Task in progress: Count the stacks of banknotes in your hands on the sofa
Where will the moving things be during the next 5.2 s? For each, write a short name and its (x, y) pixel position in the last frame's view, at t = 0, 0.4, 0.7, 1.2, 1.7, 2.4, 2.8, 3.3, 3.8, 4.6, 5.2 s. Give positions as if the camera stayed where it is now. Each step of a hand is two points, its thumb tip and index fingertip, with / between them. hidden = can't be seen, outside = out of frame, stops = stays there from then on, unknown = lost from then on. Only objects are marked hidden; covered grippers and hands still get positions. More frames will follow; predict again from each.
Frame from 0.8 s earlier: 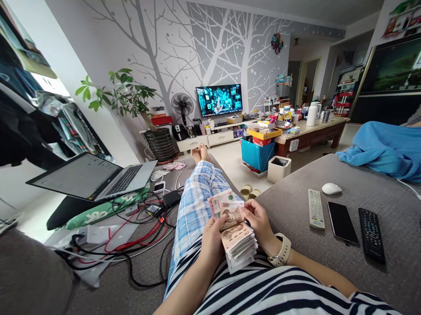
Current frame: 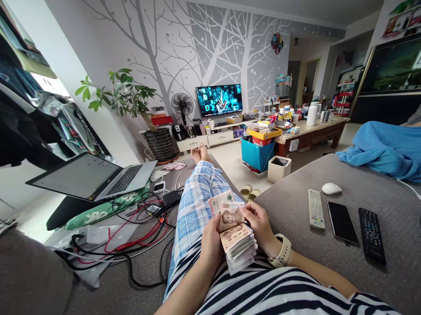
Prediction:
left hand: (221, 213)/(227, 212) (220, 214)/(226, 214) (222, 215)/(228, 214) (222, 214)/(228, 216) (223, 215)/(228, 215) (226, 213)/(227, 211) (228, 215)/(228, 211) (231, 217)/(229, 211) (223, 210)/(226, 214) (227, 212)/(232, 215) (230, 214)/(232, 213)

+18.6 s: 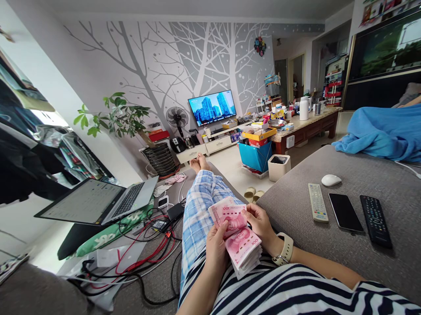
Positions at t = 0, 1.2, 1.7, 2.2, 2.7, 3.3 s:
left hand: (230, 221)/(229, 219) (222, 220)/(226, 220) (223, 224)/(230, 223) (223, 221)/(226, 221) (228, 220)/(229, 217) (229, 221)/(230, 217)

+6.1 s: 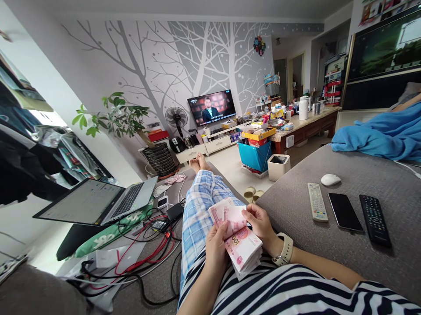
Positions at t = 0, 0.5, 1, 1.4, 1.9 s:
left hand: (230, 222)/(229, 217) (224, 220)/(227, 221) stops

